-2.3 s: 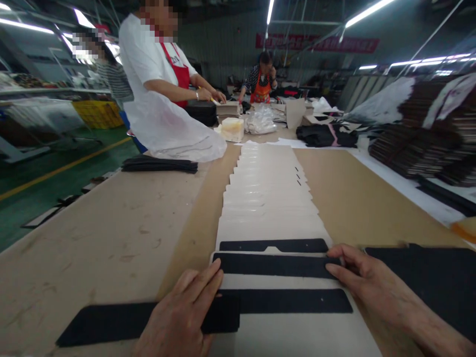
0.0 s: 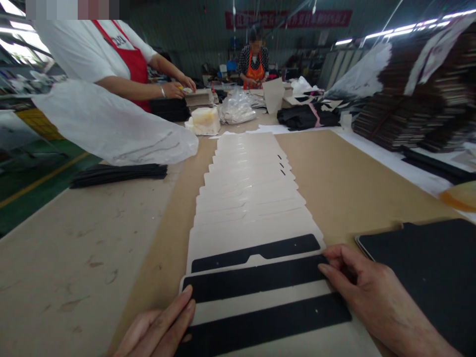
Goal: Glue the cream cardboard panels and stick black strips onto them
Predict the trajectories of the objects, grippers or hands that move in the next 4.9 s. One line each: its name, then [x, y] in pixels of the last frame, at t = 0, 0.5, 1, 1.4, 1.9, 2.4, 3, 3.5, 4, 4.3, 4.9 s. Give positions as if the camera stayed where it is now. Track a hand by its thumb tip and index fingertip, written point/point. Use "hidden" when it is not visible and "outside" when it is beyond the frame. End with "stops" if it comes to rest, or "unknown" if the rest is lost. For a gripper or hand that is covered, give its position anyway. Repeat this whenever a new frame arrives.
cream cardboard panel: [271, 335] [271, 335] [271, 335] [271, 335] [271, 335] outside outside [465, 279] outside stops
cream cardboard panel: [254, 247] [254, 247] [254, 247] [254, 247] [254, 247] [254, 247] [254, 247] [254, 247] [259, 265] [263, 284] [271, 341]
black strip: [257, 279] [257, 276] [256, 295] outside outside hidden outside [459, 247] hidden hidden hidden
right hand: [322, 264]/[322, 262] [320, 262]/[321, 257] [323, 261]/[319, 263] [324, 286]/[271, 264] [357, 289]/[313, 265] outside/[346, 302] outside outside [323, 323]/[312, 294] outside/[334, 309] outside

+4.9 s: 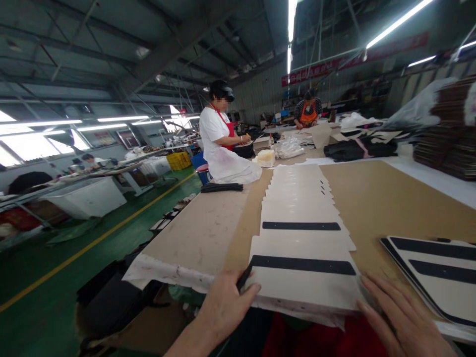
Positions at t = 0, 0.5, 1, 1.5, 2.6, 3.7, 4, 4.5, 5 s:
black strip: hidden hidden hidden [302, 284] [324, 241] [304, 245] [305, 245] [300, 245] [297, 244]
bunch of black strips: [242, 280] [284, 297] [292, 296] [290, 288] [218, 279] [228, 270] [228, 269] [226, 268] [224, 267]
left hand: [258, 288]/[259, 276] [324, 320]/[304, 307] [328, 313]/[317, 299] [326, 301]/[317, 302] [250, 277]/[253, 276] [263, 273]/[260, 260] [262, 273]/[261, 260] [257, 271]/[260, 260] [253, 269]/[260, 260]
right hand: [365, 314]/[350, 292] [298, 288]/[288, 261] [303, 286]/[296, 262] [311, 286]/[307, 284] [304, 228]/[308, 230] [273, 239]/[272, 242] [273, 239]/[273, 240] [328, 244]/[323, 235] [336, 240]/[339, 237]

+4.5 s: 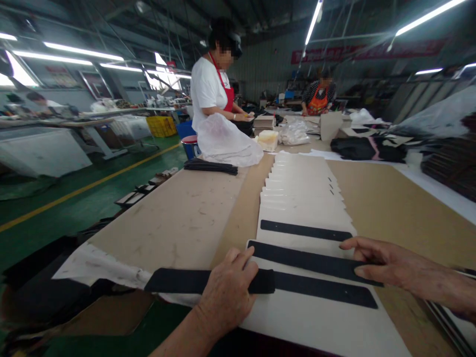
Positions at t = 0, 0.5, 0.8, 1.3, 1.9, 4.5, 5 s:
cream cardboard panel: [306, 237] [306, 237] [306, 237] [306, 237] [306, 237] [319, 240] [322, 271]
black strip: [312, 262] [304, 258] [302, 256] [300, 255] [299, 255] hidden hidden
bunch of black strips: [207, 282] [205, 281] [205, 280] [203, 278] [201, 279] [201, 271] [205, 307]
left hand: [249, 288]/[255, 274] [244, 284]/[254, 272] [244, 283]/[255, 271] [243, 282]/[257, 269] [243, 280]/[256, 260] [258, 241]/[257, 238] [255, 295]/[264, 268]
right hand: [353, 270]/[341, 252] [354, 259]/[354, 253] [355, 258]/[355, 255] [356, 258]/[356, 256] [355, 258]/[353, 259] unknown

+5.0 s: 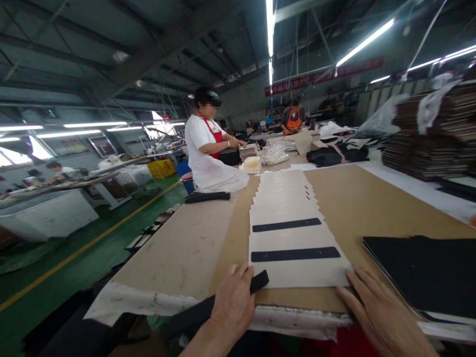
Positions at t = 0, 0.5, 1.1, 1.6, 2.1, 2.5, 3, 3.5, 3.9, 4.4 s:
cream cardboard panel: [297, 261] [297, 282] stops
black strip: hidden hidden [280, 295] [312, 304] [364, 253] [299, 252] [296, 257] [295, 256] [286, 250] [288, 253]
bunch of black strips: [210, 307] [256, 307] [273, 296] [284, 317] [260, 321] [212, 299] stops
left hand: [248, 292]/[255, 270] [289, 327]/[278, 317] [306, 325]/[294, 322] [314, 328]/outside [262, 325]/[258, 329] [251, 289]/[255, 274] [252, 291]/[255, 275] [251, 291]/[252, 275] [251, 289]/[253, 274] [247, 289]/[253, 273]
right hand: [359, 299]/[338, 290] [298, 306]/[287, 277] [293, 310]/[286, 279] [326, 284]/[325, 290] [350, 239]/[342, 243] [270, 243]/[272, 247] [261, 250]/[260, 253] [259, 250]/[259, 254] [271, 252]/[269, 245] [316, 250]/[320, 247]

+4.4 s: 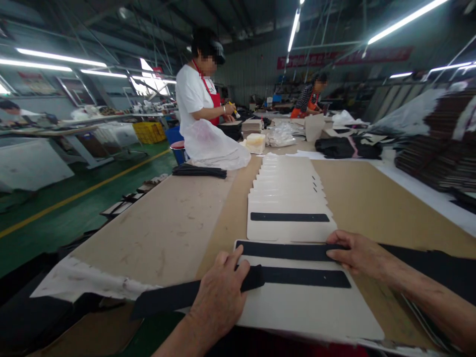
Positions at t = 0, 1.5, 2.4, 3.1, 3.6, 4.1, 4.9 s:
cream cardboard panel: [297, 289] [297, 289] [284, 284] [414, 276] outside [438, 293] [438, 293]
cream cardboard panel: [291, 222] [291, 222] [291, 222] [291, 222] [291, 222] [294, 224] [293, 300]
black strip: [292, 252] [280, 249] [278, 245] [386, 231] [450, 260] [409, 251] [409, 251]
bunch of black strips: [195, 294] [202, 285] [177, 292] [225, 266] [224, 270] [194, 275] [213, 307]
left hand: [238, 287]/[246, 269] [249, 272]/[257, 247] [228, 275]/[240, 257] [229, 267]/[234, 250] [230, 269]/[235, 251] [252, 236]/[253, 229] [242, 331]/[237, 303]
right hand: [326, 254]/[329, 250] [333, 259]/[308, 248] [345, 292]/[337, 271] outside outside [342, 248]/[337, 234] [351, 352]/[345, 305]

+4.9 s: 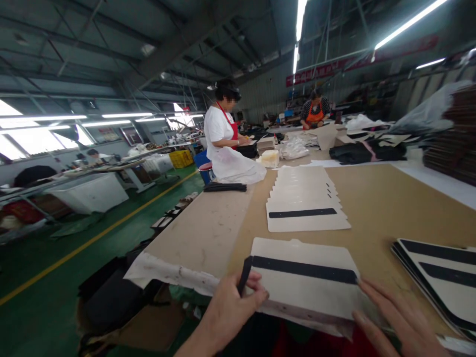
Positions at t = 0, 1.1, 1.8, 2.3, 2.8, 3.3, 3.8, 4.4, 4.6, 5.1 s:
black strip: hidden [297, 283] [342, 267] [312, 251] [312, 252] [310, 253] [302, 246] [298, 247] stops
bunch of black strips: [244, 278] [286, 286] [302, 318] [226, 274] [227, 275] [227, 274] [224, 273] stops
left hand: [265, 293]/[261, 279] [323, 310]/[314, 296] [321, 328]/[318, 349] [257, 266]/[265, 260] [261, 272]/[264, 260] [260, 274]/[262, 261] [258, 272]/[262, 261] [253, 270]/[262, 257] stops
right hand: [353, 317]/[348, 282] [306, 287]/[301, 283] [347, 254]/[342, 263] [279, 240]/[281, 244] [276, 241]/[276, 245] [274, 241]/[274, 245] [328, 245]/[323, 238] [342, 244]/[345, 246] stops

